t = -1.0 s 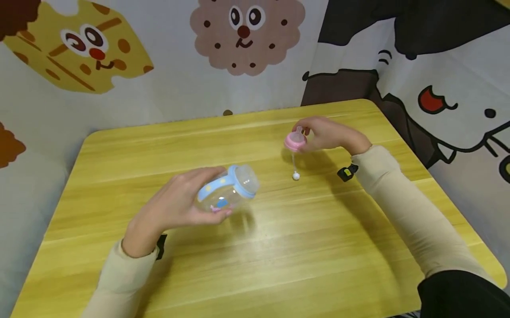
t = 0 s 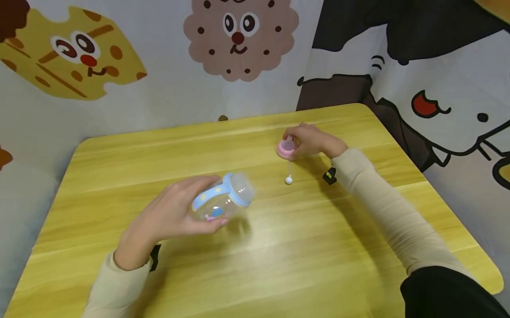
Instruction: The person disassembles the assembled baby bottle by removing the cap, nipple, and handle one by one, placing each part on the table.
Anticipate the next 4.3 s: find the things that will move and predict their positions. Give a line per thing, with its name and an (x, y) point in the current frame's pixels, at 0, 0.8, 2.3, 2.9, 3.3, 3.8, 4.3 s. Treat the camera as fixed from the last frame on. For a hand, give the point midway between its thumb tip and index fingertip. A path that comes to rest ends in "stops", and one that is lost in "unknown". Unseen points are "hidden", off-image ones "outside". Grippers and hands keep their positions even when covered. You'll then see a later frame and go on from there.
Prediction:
clear baby bottle body: (222, 200) (219, 200) (218, 200) (216, 196) stops
right hand: (289, 149) (288, 151) (284, 137) (283, 147) (276, 157) (257, 179) (235, 196)

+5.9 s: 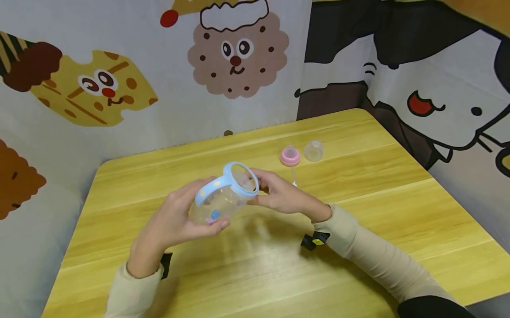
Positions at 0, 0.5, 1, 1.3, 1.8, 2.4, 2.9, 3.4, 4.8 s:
blue bottle handle ring: (233, 180) (237, 154) (239, 145) (244, 139) (235, 135) (257, 155) (256, 146) (263, 142) (231, 144)
right hand: (240, 193) (250, 180) (255, 175) (256, 167) (255, 159) (260, 157) (252, 157) (244, 154) (248, 160)

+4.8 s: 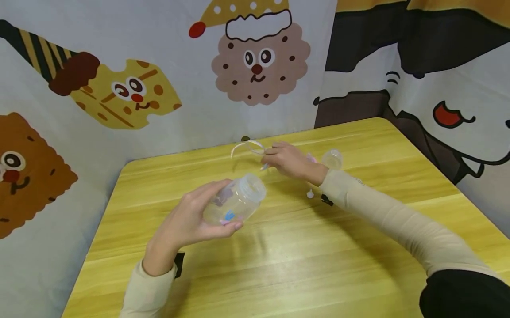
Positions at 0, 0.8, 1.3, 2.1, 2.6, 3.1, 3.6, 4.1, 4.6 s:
clear baby bottle body: (234, 201) (234, 200) (235, 200) (232, 198) (223, 192) (204, 179) (198, 172) (204, 168) (210, 169)
blue bottle handle ring: (249, 149) (253, 164) stops
left hand: (239, 204) (239, 204) (240, 204) (236, 202) (226, 197) (208, 181) (201, 172) (206, 167) (214, 165)
right hand: (266, 165) (275, 168) (279, 169) (273, 173) (269, 176) (280, 173) (291, 175) (298, 170) (305, 171)

